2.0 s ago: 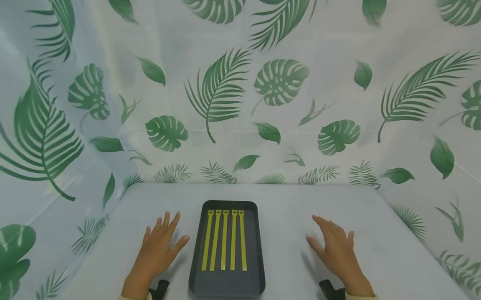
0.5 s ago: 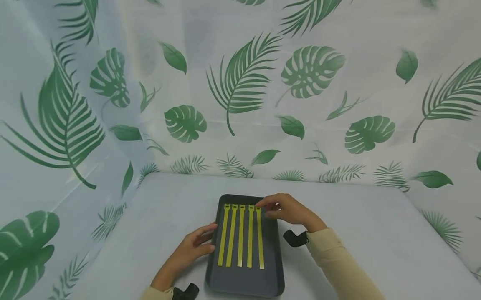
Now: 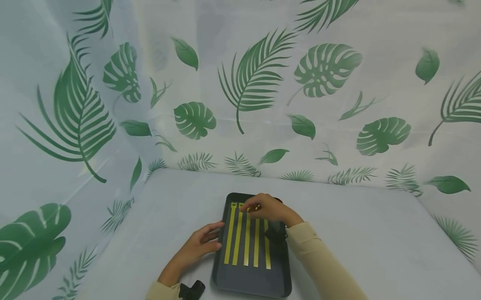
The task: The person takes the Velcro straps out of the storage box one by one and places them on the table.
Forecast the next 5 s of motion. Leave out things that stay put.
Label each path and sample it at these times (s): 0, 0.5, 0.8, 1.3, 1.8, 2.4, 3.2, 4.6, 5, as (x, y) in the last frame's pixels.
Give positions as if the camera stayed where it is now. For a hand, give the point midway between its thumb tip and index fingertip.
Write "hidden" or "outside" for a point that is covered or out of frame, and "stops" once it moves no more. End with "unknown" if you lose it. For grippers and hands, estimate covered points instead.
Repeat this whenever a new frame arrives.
yellow Velcro strap: (230, 233) (230, 233) (230, 233) (228, 234) (225, 226) (228, 200) (265, 200) (310, 229) (310, 237)
right hand: (252, 213) (240, 217) (239, 219) (240, 220) (238, 214) (245, 202) (274, 207) (309, 223) (308, 233)

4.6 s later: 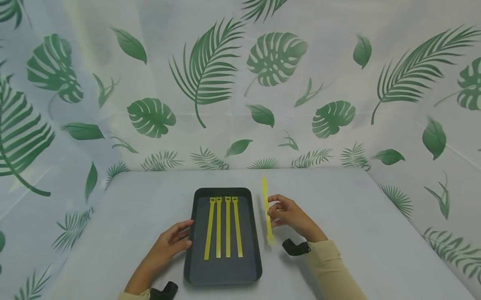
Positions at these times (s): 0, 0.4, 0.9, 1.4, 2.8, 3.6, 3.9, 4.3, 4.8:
yellow Velcro strap: (267, 212) (267, 220) (268, 227) (268, 227) (256, 206) stops
right hand: (274, 208) (275, 217) (276, 224) (278, 221) (256, 206) (240, 203) (234, 204) (227, 205) (221, 209)

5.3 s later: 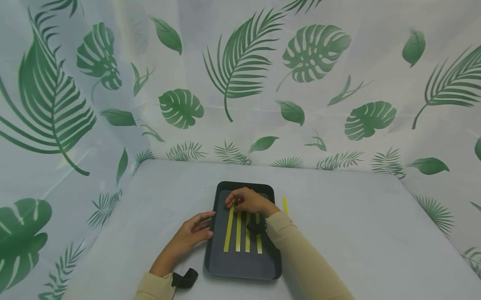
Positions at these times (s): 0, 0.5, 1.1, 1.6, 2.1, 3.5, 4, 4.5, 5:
yellow Velcro strap: (229, 222) (229, 222) (225, 220) (221, 205) (226, 197) (260, 195) (273, 201) (289, 209) (305, 217)
right hand: (239, 207) (239, 209) (237, 209) (236, 204) (239, 198) (265, 191) (276, 195) (289, 200) (301, 207)

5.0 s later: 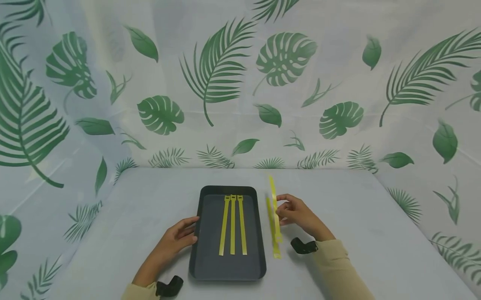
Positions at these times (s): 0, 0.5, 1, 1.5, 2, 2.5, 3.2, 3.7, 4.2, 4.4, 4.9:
yellow Velcro strap: (275, 211) (282, 219) (282, 226) (281, 226) (272, 205) stops
right hand: (282, 205) (289, 216) (289, 222) (288, 220) (282, 212) (274, 207) (261, 204) (249, 204) (240, 206) (237, 207) (232, 209)

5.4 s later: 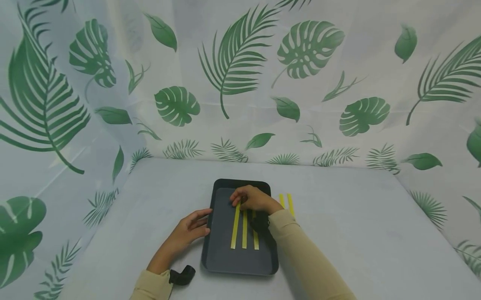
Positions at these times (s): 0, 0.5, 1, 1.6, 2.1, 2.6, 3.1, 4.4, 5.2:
yellow Velcro strap: (236, 219) (234, 219) (231, 211) (230, 192) (234, 189) (238, 189) (243, 197) (262, 209) (270, 213)
right hand: (244, 205) (243, 205) (241, 203) (240, 194) (245, 195) (247, 195) (250, 196) (269, 202) (277, 205)

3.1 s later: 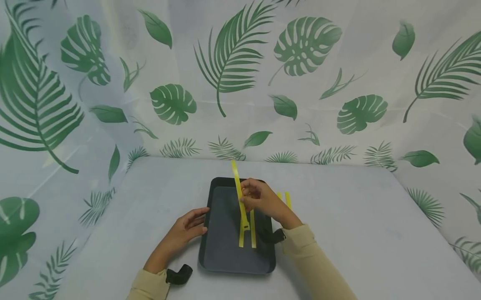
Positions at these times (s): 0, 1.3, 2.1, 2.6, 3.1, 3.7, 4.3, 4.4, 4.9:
yellow Velcro strap: (240, 196) (260, 208) (268, 211) (276, 213) (283, 213) (292, 215) (301, 220) stops
right hand: (247, 195) (267, 201) (275, 203) (283, 204) (291, 207) (299, 210) (307, 213) (308, 213) (309, 218)

